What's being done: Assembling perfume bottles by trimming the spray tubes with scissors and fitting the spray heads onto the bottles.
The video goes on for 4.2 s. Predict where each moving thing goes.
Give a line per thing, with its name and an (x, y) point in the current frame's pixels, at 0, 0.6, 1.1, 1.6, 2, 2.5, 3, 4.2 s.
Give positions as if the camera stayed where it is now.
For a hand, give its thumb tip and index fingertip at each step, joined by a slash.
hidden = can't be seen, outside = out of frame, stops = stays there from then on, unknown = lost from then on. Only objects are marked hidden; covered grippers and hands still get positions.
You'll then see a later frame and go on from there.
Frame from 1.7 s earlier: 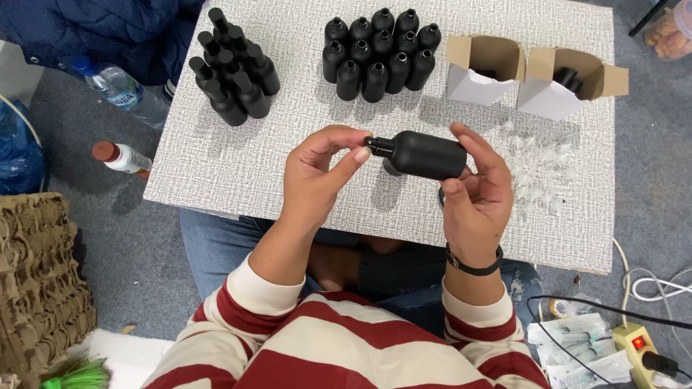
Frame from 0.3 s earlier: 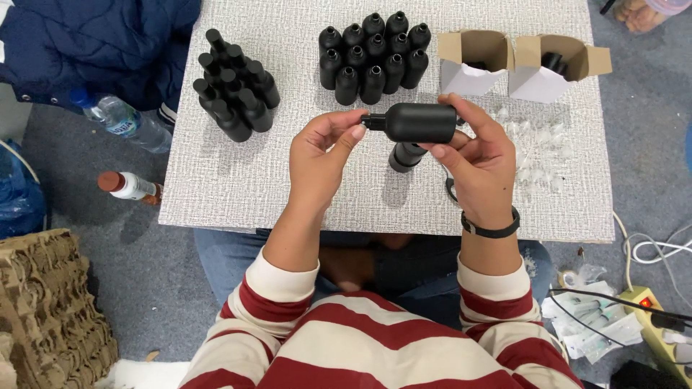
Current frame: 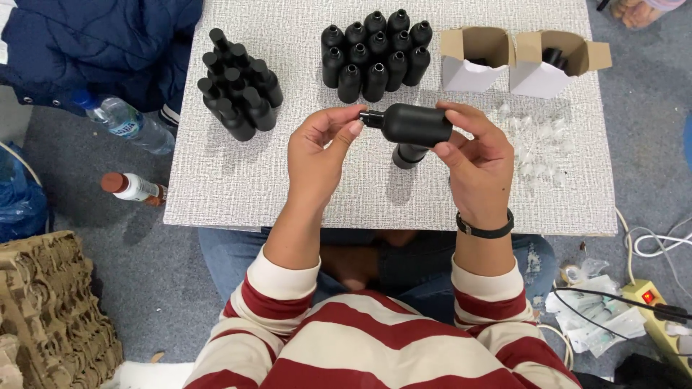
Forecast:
black perfume bottle with spray head: (412, 124) (406, 133) (398, 138) (402, 142) (402, 140) (398, 139) (398, 137) (395, 144)
left hand: (361, 122)/(360, 107) (359, 120)/(356, 96) (388, 144)/(369, 88) (399, 162)/(389, 115) (399, 174)/(385, 123) (388, 170)/(377, 134) (387, 165)/(384, 133) (380, 162)/(389, 134)
right hand: (440, 142)/(452, 110) (415, 164)/(442, 131) (398, 175)/(408, 170) (388, 172)/(425, 143) (396, 171)/(422, 147) (391, 174)/(420, 143) (393, 172)/(417, 147) (382, 175)/(415, 141)

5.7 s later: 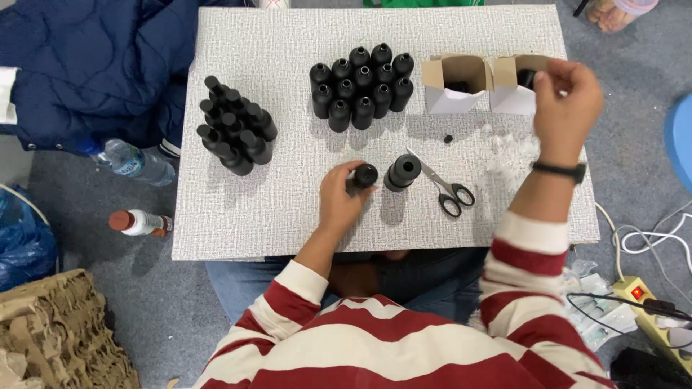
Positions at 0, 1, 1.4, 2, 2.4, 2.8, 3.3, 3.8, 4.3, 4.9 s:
black perfume bottle with spray head: (362, 178) (365, 178) (352, 155) (347, 159) (346, 166) (348, 172) (348, 177) (371, 185) (373, 178) (382, 173)
black bottle cap: (528, 79) (526, 61) (412, 96) (404, 144) (397, 157) (402, 166) (401, 172) (417, 178) (413, 168) (408, 165)
left hand: (376, 189)/(363, 165) (380, 189)/(366, 167) (361, 173)/(352, 141) (357, 179)/(362, 142) (353, 179)/(362, 153) (351, 179)/(365, 171) (351, 179)/(361, 179) (375, 179)/(378, 198) (381, 192)/(383, 169) (380, 190)/(383, 153)
right hand: (542, 78)/(550, 68) (525, 66)/(531, 51) (420, 104)/(404, 85) (406, 152)/(400, 127) (406, 170)/(397, 143) (401, 171)/(396, 151) (395, 177)/(395, 158) (427, 156)/(424, 176) (420, 135)/(419, 179) (408, 139)/(400, 174)

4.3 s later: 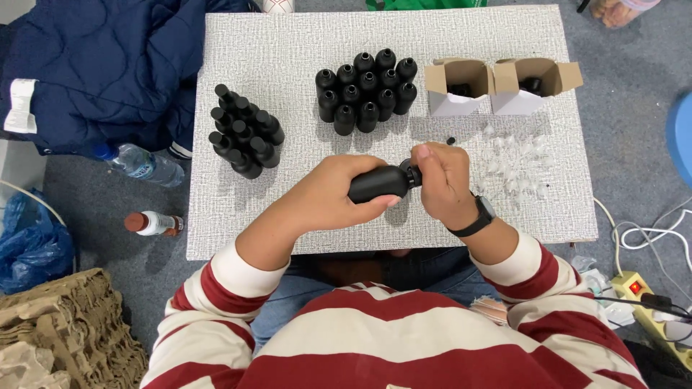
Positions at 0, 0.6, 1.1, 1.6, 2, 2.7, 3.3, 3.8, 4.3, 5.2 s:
black perfume bottle with spray head: (381, 185) (389, 177) (399, 185) (397, 199) (397, 190) (394, 146) (392, 177) (393, 191) (396, 208) (388, 188)
black bottle cap: (419, 174) (414, 168) (435, 170) (432, 184) (424, 175) (408, 107) (389, 143) (391, 154) (389, 167) (393, 155)
left hand: (389, 198)/(390, 175) (387, 195)/(389, 157) (386, 174)/(396, 192) (402, 206)/(393, 219) (401, 208)/(388, 191) (395, 179)/(379, 137) (390, 142)/(401, 121) (391, 145)/(407, 141) (378, 150)/(403, 152) (375, 164)/(386, 147)
right hand: (426, 142)/(426, 184) (414, 143)/(406, 177) (442, 136)/(434, 176) (445, 142)/(436, 188) (431, 137)/(432, 179) (407, 152)/(391, 138) (393, 184)/(387, 161) (402, 190)/(382, 176) (428, 187)/(375, 200) (397, 187)/(384, 170)

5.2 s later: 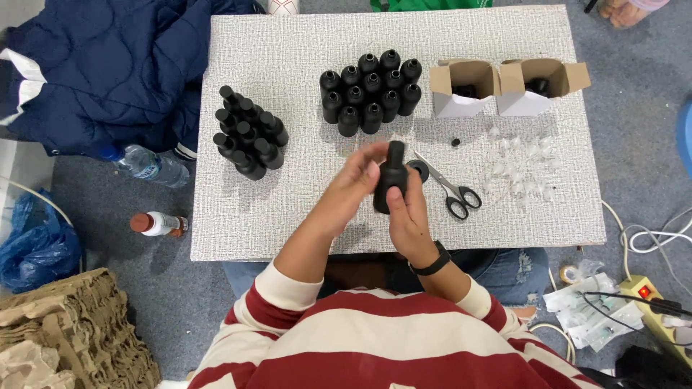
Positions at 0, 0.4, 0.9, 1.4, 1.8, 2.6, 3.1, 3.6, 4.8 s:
black perfume bottle with spray head: (391, 186) (373, 186) (363, 238) (367, 229) (368, 221) (382, 236) (388, 237) (393, 229) (415, 184)
black bottle cap: (396, 153) (372, 155) (399, 229) hidden hidden (410, 225) (418, 229) (423, 223) (409, 147)
left hand: (377, 162)/(389, 146) (368, 194)/(378, 180) (364, 226)/(358, 257) (362, 205)/(360, 247) (371, 210)/(364, 243) (368, 214)/(383, 255) (391, 230)/(389, 258) (401, 243)/(380, 249) (390, 168)/(387, 135)
right hand: (400, 185)/(387, 168) (391, 182)/(382, 174) (381, 238)/(404, 225) (390, 203)/(398, 217) (401, 179)/(405, 213) (409, 199)/(415, 223) (428, 204)/(425, 230) (435, 191)/(426, 224) (408, 197)/(409, 166)

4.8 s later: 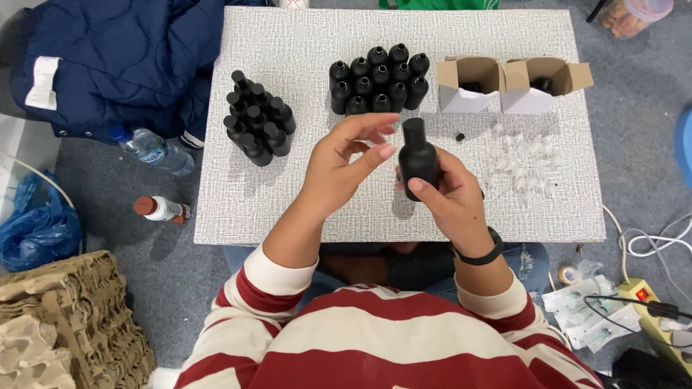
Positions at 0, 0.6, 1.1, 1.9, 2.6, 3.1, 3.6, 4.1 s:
black perfume bottle with spray head: (418, 169) (431, 168) (437, 162) (430, 164) (425, 166) (423, 165) stops
black bottle cap: (414, 132) (394, 150) (391, 159) (383, 161) (380, 162) (377, 162) stops
left hand: (395, 149)/(394, 117) (392, 157)/(391, 129) (384, 168)/(384, 147) (382, 171)/(383, 150) (383, 175)/(381, 145) (379, 174)/(377, 149) stops
right hand: (411, 181)/(413, 151) (447, 171)/(433, 145) (462, 175)/(454, 140) (443, 182)/(460, 138) (441, 186)/(460, 144) (430, 188)/(452, 143) (442, 187)/(452, 144) (429, 189)/(449, 144)

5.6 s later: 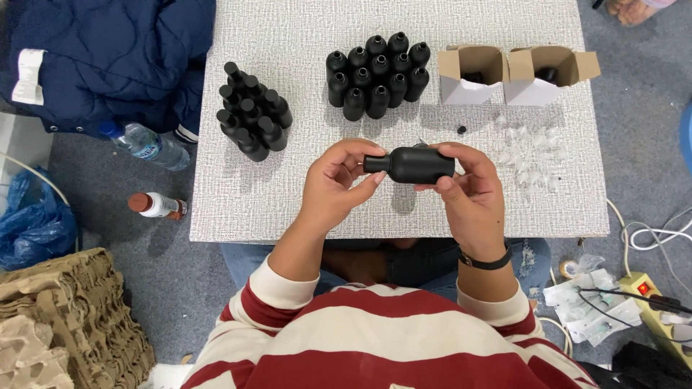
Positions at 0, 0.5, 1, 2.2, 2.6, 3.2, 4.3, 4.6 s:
black perfume bottle with spray head: (419, 165) (421, 167) (416, 168) (416, 165) (408, 167) (382, 199) (405, 194) (394, 170)
black bottle cap: (376, 163) (378, 162) (375, 159) (376, 158) (375, 142) (419, 189) (437, 177) (406, 143)
left hand: (384, 175)/(380, 152) (379, 171)/(379, 149) (375, 168)/(376, 145) (376, 166)/(374, 144) (389, 179)/(389, 155) (377, 170)/(387, 183) (418, 211)/(413, 177) (395, 176)/(396, 148)
right hand: (441, 177)/(445, 148) (438, 182)/(449, 148) (419, 191)/(437, 149) (434, 179)/(442, 155) (412, 192)/(436, 168) (418, 213)/(414, 182) (449, 181)/(421, 166) (412, 183)/(392, 167)

